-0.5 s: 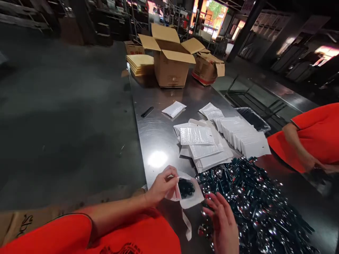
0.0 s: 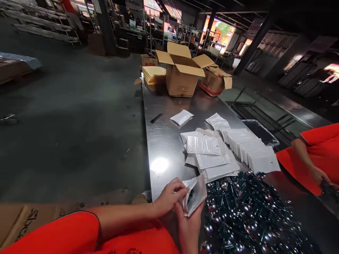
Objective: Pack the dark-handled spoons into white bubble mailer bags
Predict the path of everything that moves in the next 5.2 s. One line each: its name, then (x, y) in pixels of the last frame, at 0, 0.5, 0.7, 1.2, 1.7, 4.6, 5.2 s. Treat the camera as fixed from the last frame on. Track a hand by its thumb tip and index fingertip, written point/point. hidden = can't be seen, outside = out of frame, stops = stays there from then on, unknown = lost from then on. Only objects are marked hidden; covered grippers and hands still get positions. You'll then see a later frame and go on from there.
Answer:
white bubble mailer: (194, 195) (177, 200) (178, 198) (177, 196) (177, 192) (191, 120) (191, 120)
white adhesive backing strip: hidden hidden hidden (205, 174) (182, 216) (182, 216) hidden
left hand: (188, 190)/(186, 195) (187, 181)/(177, 184) (183, 177)/(180, 180) (182, 174)/(182, 176) (179, 173)/(183, 171) (199, 165)/(202, 162) (192, 214)/(195, 214)

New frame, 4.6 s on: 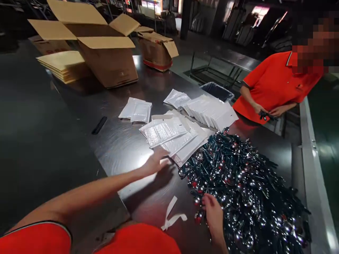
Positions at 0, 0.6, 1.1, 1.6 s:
left hand: (164, 159)/(167, 153) (173, 208)/(178, 205) (176, 211)/(181, 210) unknown
right hand: (205, 196)/(202, 196) (225, 179)/(225, 180) (241, 189)/(247, 191) (265, 204)/(258, 192)

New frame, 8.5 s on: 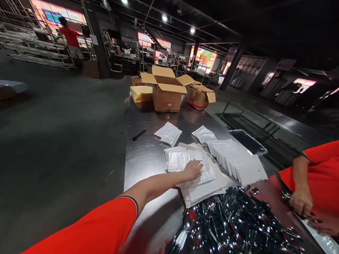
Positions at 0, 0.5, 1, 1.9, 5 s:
white bubble mailer: hidden hidden (138, 203) (145, 203) (146, 230)
bunch of dark-handled spoons: hidden (171, 242) (152, 251) (146, 253) hidden

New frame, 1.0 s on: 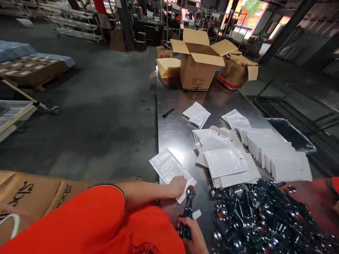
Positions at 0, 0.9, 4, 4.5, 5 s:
white bubble mailer: (171, 172) (179, 174) (181, 195) (187, 199) (186, 202)
left hand: (192, 191)/(182, 185) (183, 191)/(181, 192) (183, 176)/(183, 176) (192, 181)/(192, 181) (185, 181)/(190, 183)
right hand: (181, 219)/(183, 220) (181, 221)/(179, 214) unknown

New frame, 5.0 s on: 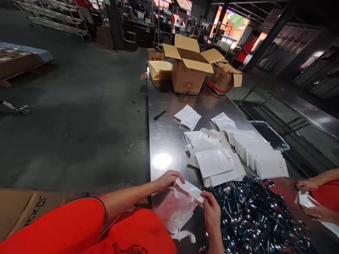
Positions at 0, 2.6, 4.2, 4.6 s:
white bubble mailer: (179, 203) (193, 118) stops
white bubble mailer: (215, 162) (218, 162) (190, 200) (190, 200)
left hand: (178, 182)/(183, 184) (201, 181)/(210, 176) (222, 252)/outside outside
right hand: (201, 196)/(200, 197) (194, 234)/(192, 227) outside outside

